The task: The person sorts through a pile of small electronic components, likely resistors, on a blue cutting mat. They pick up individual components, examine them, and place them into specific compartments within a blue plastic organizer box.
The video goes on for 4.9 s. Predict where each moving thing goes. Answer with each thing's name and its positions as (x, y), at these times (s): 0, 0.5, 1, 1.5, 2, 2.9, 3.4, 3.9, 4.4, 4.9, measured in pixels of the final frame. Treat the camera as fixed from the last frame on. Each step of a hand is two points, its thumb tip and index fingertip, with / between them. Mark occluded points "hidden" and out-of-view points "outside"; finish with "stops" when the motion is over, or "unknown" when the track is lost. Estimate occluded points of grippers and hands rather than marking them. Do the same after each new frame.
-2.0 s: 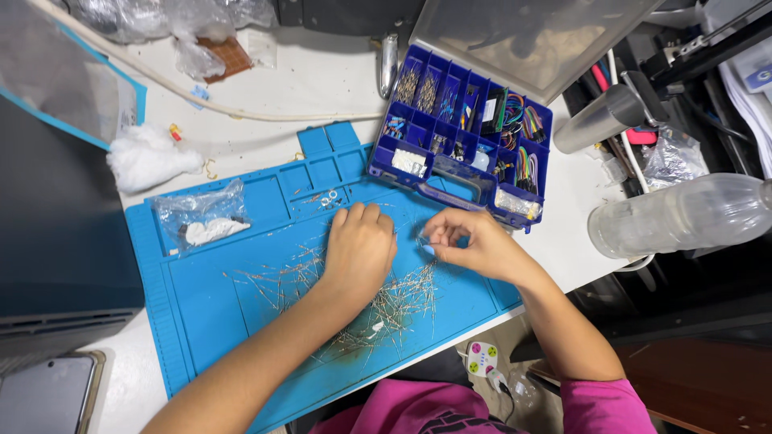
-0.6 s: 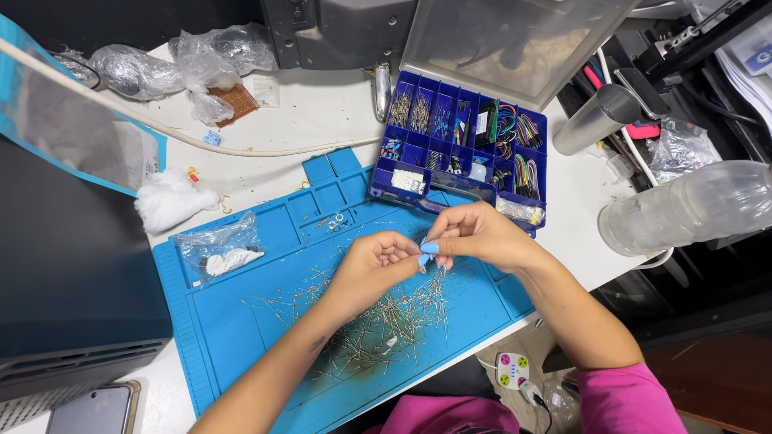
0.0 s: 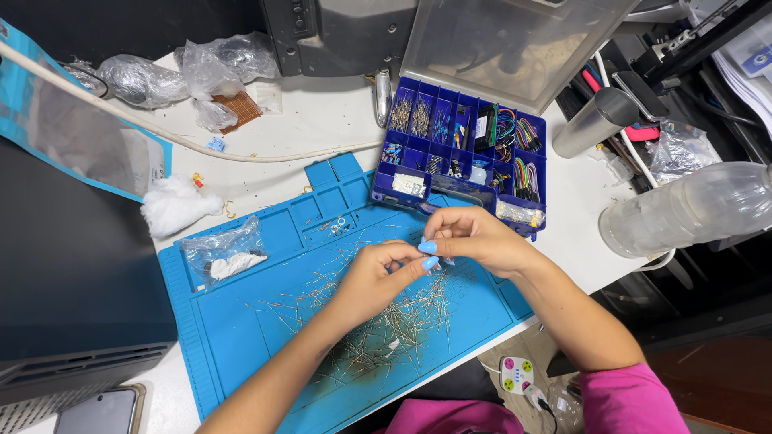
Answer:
few thin blue resistors: (423, 247) (460, 137) (447, 110) hidden hidden hidden hidden hidden hidden hidden
single thin resistor: hidden hidden hidden hidden hidden (423, 249) (419, 243) (415, 246) (410, 236) (426, 194)
left hand: (430, 259)/(436, 262) (420, 262)/(428, 266) (414, 262)/(412, 271) (391, 256)/(394, 249) (394, 255)/(402, 232) (398, 267)/(398, 267) (398, 268)/(399, 266) (404, 261)/(406, 246) (398, 250)/(402, 247) (415, 248)/(419, 238)
right hand: (428, 248)/(425, 245) (467, 133)/(469, 136) (455, 100)/(459, 100) (440, 254)/(432, 246) (427, 271)/(425, 251) (435, 263)/(430, 250) (428, 250)/(430, 243) (421, 255)/(423, 252) (423, 239)/(414, 233) (437, 192)/(430, 197)

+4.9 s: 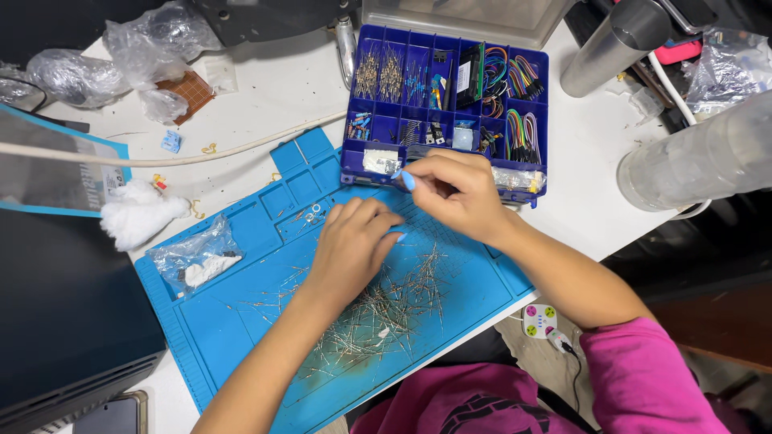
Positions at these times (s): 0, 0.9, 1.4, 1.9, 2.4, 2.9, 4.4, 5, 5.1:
single thin resistor: (397, 178) (427, 262) (424, 258) (421, 240) (369, 250) hidden hidden hidden hidden
left hand: (398, 234)/(401, 223) (423, 175)/(412, 180) (419, 64)/(408, 71) (319, 175)/(316, 179) (318, 270)/(313, 258) (326, 292)/(309, 263) (323, 276)/(316, 273) (341, 282)/(332, 267) (348, 283)/(334, 273)
right hand: (409, 174)/(401, 181) (440, 263)/(427, 261) (441, 271)/(437, 260) (430, 233)/(437, 244) (382, 247)/(378, 247) (364, 283)/(354, 269) (354, 266)/(342, 261) (357, 271)/(354, 269) (355, 272)/(353, 269)

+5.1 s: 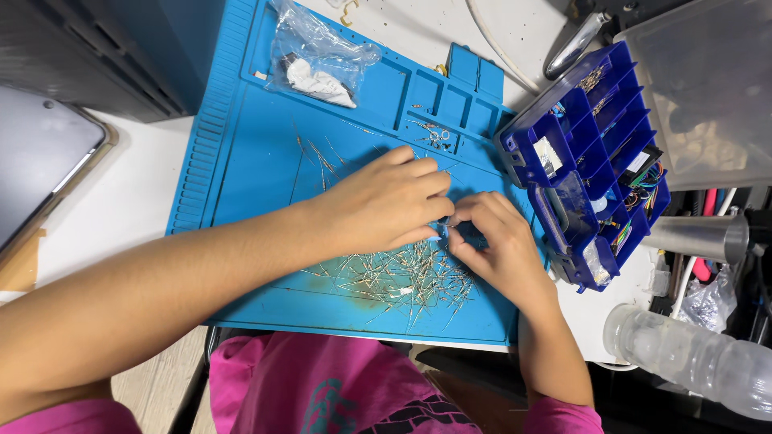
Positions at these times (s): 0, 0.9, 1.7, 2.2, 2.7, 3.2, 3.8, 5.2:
small bunch of blue resistors: hidden (452, 221) (447, 230) (440, 237) (444, 233) (447, 230) (455, 227) (465, 231)
left hand: (433, 231)/(432, 212) (437, 204)/(429, 208) (433, 213)/(430, 220) (442, 216)/(442, 222) (396, 239)/(405, 237) (425, 215)/(420, 217) (441, 217)/(448, 219) (440, 257)/(443, 254)
right hand: (443, 226)/(450, 224) (463, 233)/(463, 218) (455, 249)/(455, 211) (438, 251)/(439, 240) (439, 281)/(443, 277) (461, 242)/(467, 239) (456, 232)/(461, 231) (477, 225)/(473, 226)

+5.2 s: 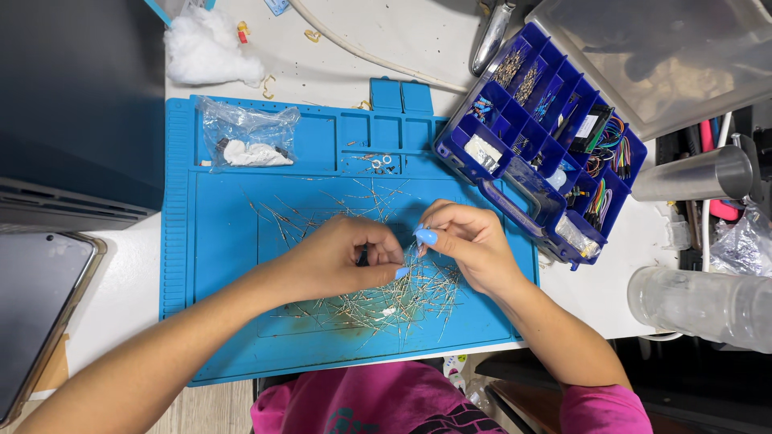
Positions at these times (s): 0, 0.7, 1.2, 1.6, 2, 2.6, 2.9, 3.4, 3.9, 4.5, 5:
left hand: (394, 275)/(397, 271) (404, 261)/(406, 259) (401, 263)/(407, 264) (398, 270)/(403, 263) (410, 268)/(410, 274) (413, 261)/(406, 262) (413, 259)/(404, 252) (410, 253)/(409, 251) (408, 263)/(410, 264) (416, 265)/(409, 254) (414, 259)/(413, 265)
right hand: (425, 235)/(422, 237) (419, 234)/(418, 234) (419, 240)/(417, 240) (424, 238)/(422, 238) (416, 243)/(411, 242) (411, 245)/(407, 243) (412, 244)/(407, 242) (412, 241)/(408, 239) (416, 238)/(410, 234) stops

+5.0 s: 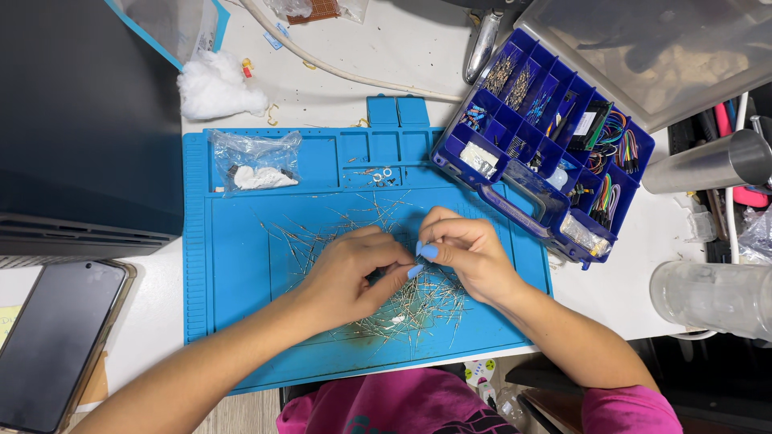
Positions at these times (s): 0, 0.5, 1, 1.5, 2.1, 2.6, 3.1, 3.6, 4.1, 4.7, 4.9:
small bunch of blue resistors: (417, 253) (411, 252) (408, 257) (411, 261) (405, 266) (409, 269) (413, 260) (442, 219) (538, 115) (558, 99) (552, 102)
left hand: (413, 268)/(412, 274) (411, 261)/(407, 270) (416, 273)/(417, 240) (414, 260)/(419, 254) (407, 250)/(409, 250) (411, 257)/(414, 259) (411, 255)/(415, 255) (404, 253)/(413, 247) (398, 259)/(405, 258) (395, 263)/(397, 263) (394, 259)/(398, 261)
right hand: (420, 248)/(413, 246) (415, 252)/(418, 260) (408, 264)/(409, 268) (410, 266)/(413, 272) (404, 272)/(411, 276) (408, 278)/(411, 278) (414, 264)/(406, 257) (456, 218)/(451, 212) (553, 114)/(551, 110) (580, 94)/(569, 91) (572, 94)/(561, 94)

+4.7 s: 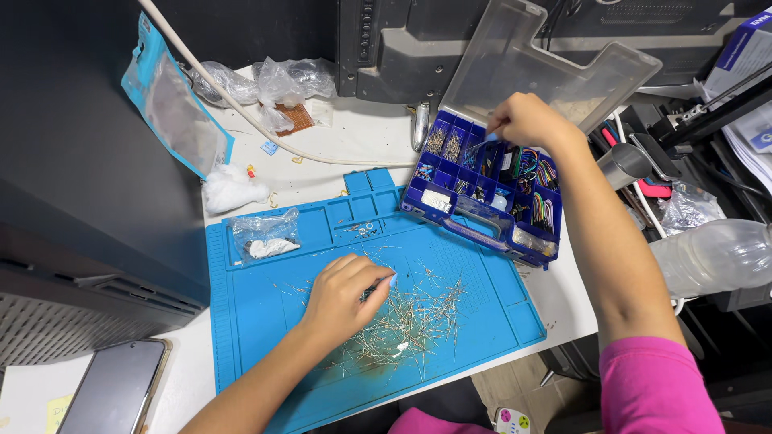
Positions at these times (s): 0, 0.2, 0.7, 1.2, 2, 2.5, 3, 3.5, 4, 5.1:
pile of loose resistors: (398, 321) (398, 321) (398, 321) (398, 321) (398, 321) (399, 321) (396, 302) (389, 291) (380, 282) (382, 281)
left hand: (388, 277)/(391, 278) (387, 275)/(391, 277) (384, 272)/(388, 274) (384, 271)/(387, 273) (380, 261)/(381, 261) (397, 306)/(392, 298) (385, 296)/(381, 292) (377, 284)/(373, 287) (380, 286)/(381, 286) (401, 303)/(398, 303)
right hand: (495, 137)/(488, 137) (491, 138)/(484, 140) (479, 137)/(473, 139) (492, 139)/(478, 144) (494, 136)/(495, 129) (426, 307)/(423, 293) (417, 305)/(414, 287) (414, 287)/(417, 284) (413, 309)/(406, 286) (411, 300)/(407, 306)

